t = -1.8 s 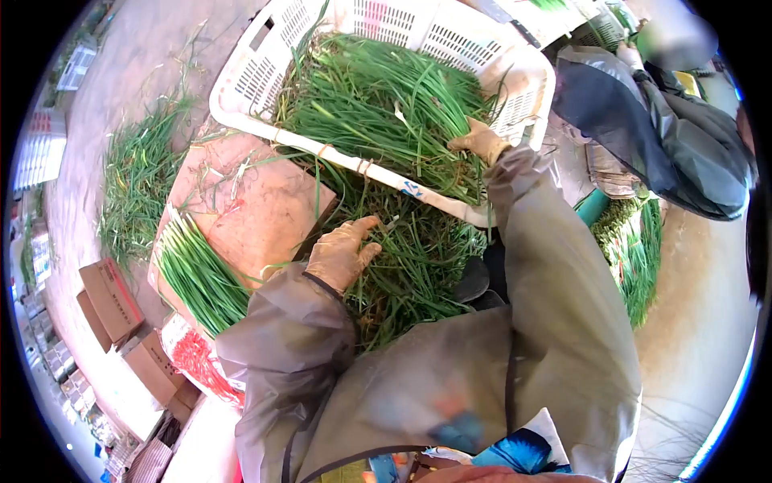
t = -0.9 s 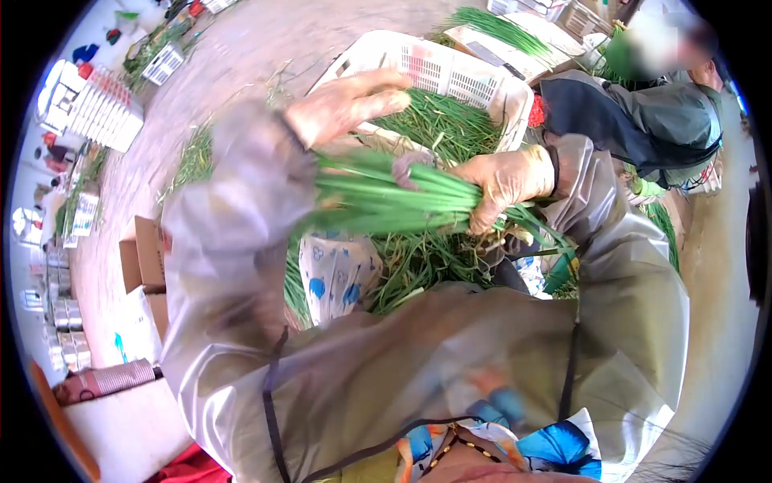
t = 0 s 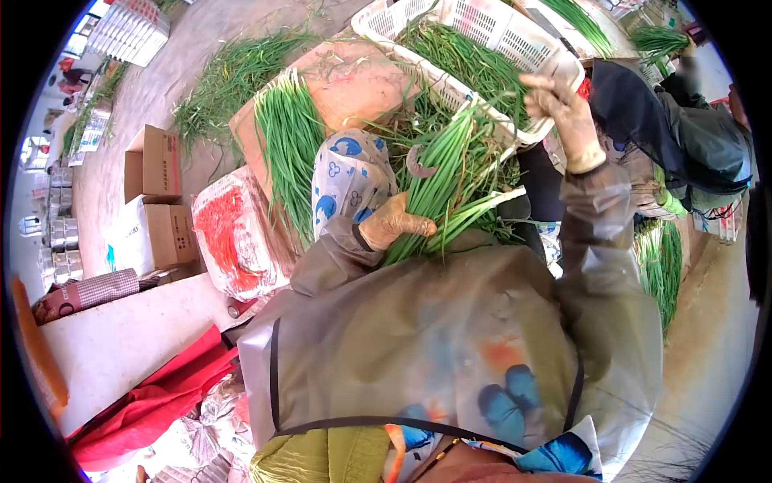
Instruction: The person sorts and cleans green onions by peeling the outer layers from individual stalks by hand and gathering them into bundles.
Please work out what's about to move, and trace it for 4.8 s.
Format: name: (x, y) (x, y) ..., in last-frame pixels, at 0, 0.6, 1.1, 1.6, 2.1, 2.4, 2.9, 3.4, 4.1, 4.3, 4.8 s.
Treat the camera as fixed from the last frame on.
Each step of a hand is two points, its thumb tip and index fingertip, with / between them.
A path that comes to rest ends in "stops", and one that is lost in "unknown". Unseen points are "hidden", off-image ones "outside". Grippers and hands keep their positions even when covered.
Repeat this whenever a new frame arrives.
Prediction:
bunch of green onions: (437, 181) (439, 166) (411, 155) (413, 154) (409, 145) (409, 144) (405, 152) (393, 159) (388, 162) (373, 161) (334, 160)
bunch of peeled green onions: hidden hidden hidden hidden hidden hidden hidden hidden (450, 179) (462, 176) (508, 125)
left hand: (436, 232)/(449, 203) (447, 213)/(456, 189) (415, 200)/(429, 165) (428, 187)/(436, 159) (419, 192)/(429, 162) (426, 192)/(430, 166) (409, 196)/(419, 173) (396, 212)/(408, 184) (385, 205)/(408, 172) (374, 215)/(394, 201) (353, 205)/(363, 193)
right hand: (541, 92)/(528, 81) (499, 161)/(490, 158) (603, 96)/(596, 87) (433, 130)/(437, 130) (502, 103)/(507, 91) (437, 154)/(442, 147) (471, 120)/(467, 124) (509, 94)/(505, 92) (442, 137)/(440, 129) (464, 127)/(461, 121) (547, 78)/(536, 81)

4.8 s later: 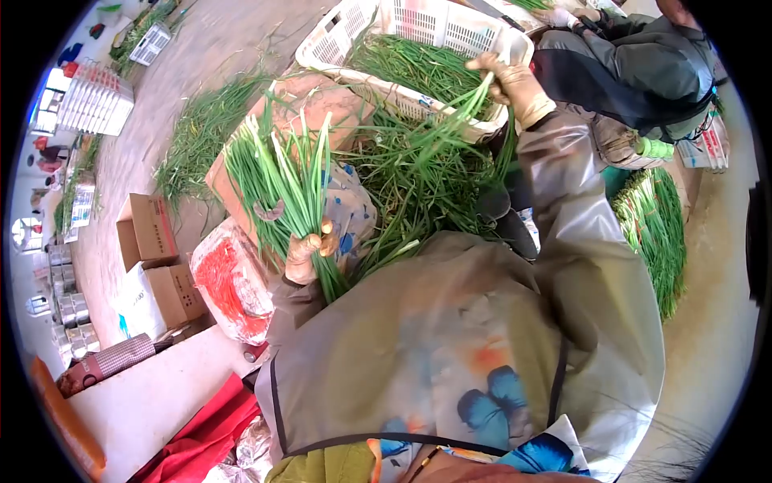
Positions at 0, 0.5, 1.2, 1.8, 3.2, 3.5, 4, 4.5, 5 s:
bunch of green onions: (298, 199) (328, 181) (353, 189) (343, 186) (347, 188) (344, 190) (341, 196) (350, 185) (314, 198)
bunch of peeled green onions: (456, 121) (456, 127) (420, 165) (435, 171) (411, 186) (411, 188) (454, 168) (421, 193) (489, 120)
left hand: (321, 238)/(330, 224) (346, 218)/(351, 189) (363, 232)/(374, 214) (359, 226)/(364, 200) (358, 224)/(370, 189) (356, 224)/(364, 192) (356, 227)/(361, 212) (368, 222)/(369, 192) (334, 228)/(336, 198)
right hand: (481, 63)/(473, 69) (437, 83)/(426, 91) (381, 135)/(386, 135) (392, 135)/(390, 126) (363, 147)/(365, 144) (362, 147)/(361, 138) (429, 105)/(425, 108) (378, 157)/(384, 157) (462, 96)/(478, 85)

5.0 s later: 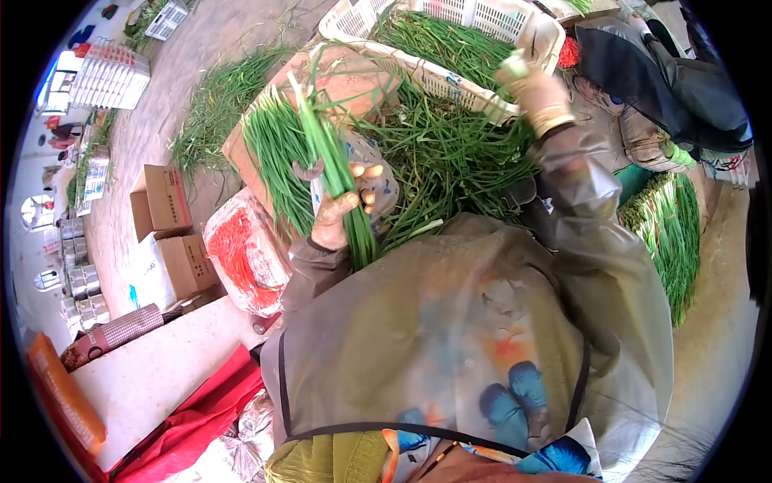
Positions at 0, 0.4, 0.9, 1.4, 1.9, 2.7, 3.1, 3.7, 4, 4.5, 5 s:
bunch of green onions: (335, 169) (382, 139) (410, 147) (375, 147) (390, 149) (371, 164) (381, 167) (374, 181) (383, 181) (370, 173) (379, 180)
bunch of peeled green onions: (521, 103) (431, 177) (457, 138) (465, 143) (442, 151) (524, 150) (443, 153) (491, 142) (451, 157) (476, 137) (444, 170)
left hand: (355, 202)/(358, 170) (413, 180)/(403, 147) (423, 197)/(418, 162) (390, 177)/(390, 153) (394, 176)/(403, 154) (374, 184)/(380, 177) (382, 192)/(397, 180) (371, 217)/(389, 202) (384, 199)/(393, 185) (373, 193)/(380, 177) (383, 188)/(391, 172)
right hand: (495, 76)/(510, 66) (404, 178)/(413, 155) (431, 91)/(423, 85) (459, 82)/(461, 78) (410, 115)/(410, 110) (562, 77)/(557, 89) (412, 120)/(406, 84) (474, 81)/(485, 61) (408, 117)/(403, 116) (465, 77)/(459, 74) (408, 135)/(407, 132)

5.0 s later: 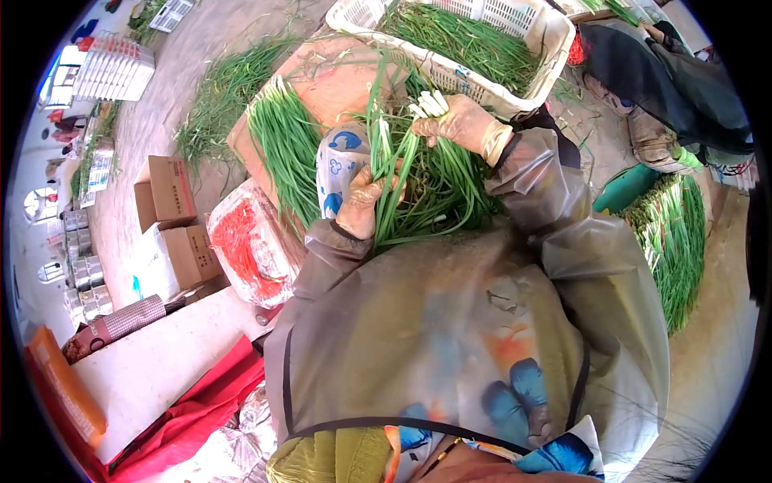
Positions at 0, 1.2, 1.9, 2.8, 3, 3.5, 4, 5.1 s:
bunch of green onions: (386, 171) (374, 164) (383, 157) (378, 161) (379, 154) (363, 161) (360, 153) (383, 124)
bunch of peeled green onions: (452, 163) (451, 166) (469, 139) (493, 142) (485, 141) (433, 175) (431, 171) (445, 158)
left hand: (390, 180)/(399, 164) (393, 173)/(384, 159) (379, 160)/(397, 151) (378, 159)/(389, 150) (377, 158)/(389, 148) (355, 155)/(363, 154) (362, 156)/(365, 145) (411, 143)/(408, 127)
right hand: (416, 127)/(416, 124) (414, 123)/(422, 95) (434, 98)/(432, 91) (470, 94)/(458, 87) (452, 86)/(456, 83) (404, 150)/(404, 145) (405, 147)/(408, 143) (413, 134)/(416, 124)

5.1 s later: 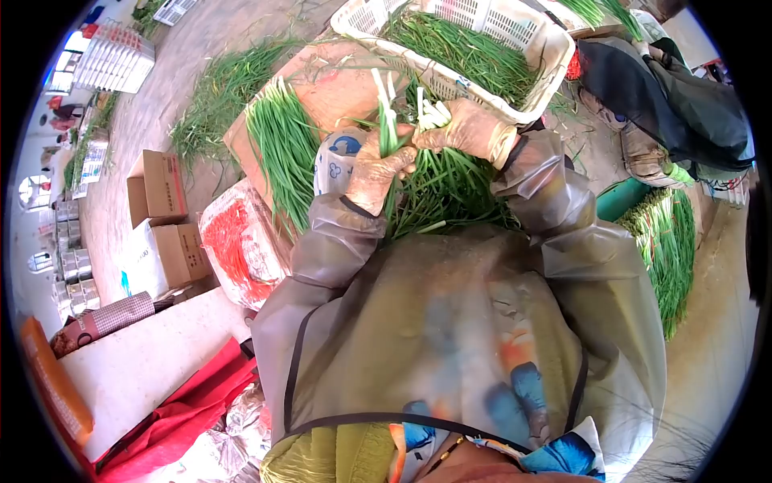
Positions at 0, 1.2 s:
bunch of green onions: (387, 130) (349, 126)
left hand: (414, 151)/(411, 135) (358, 132)/(372, 131)
right hand: (416, 142)/(419, 132) (429, 131)/(430, 125)

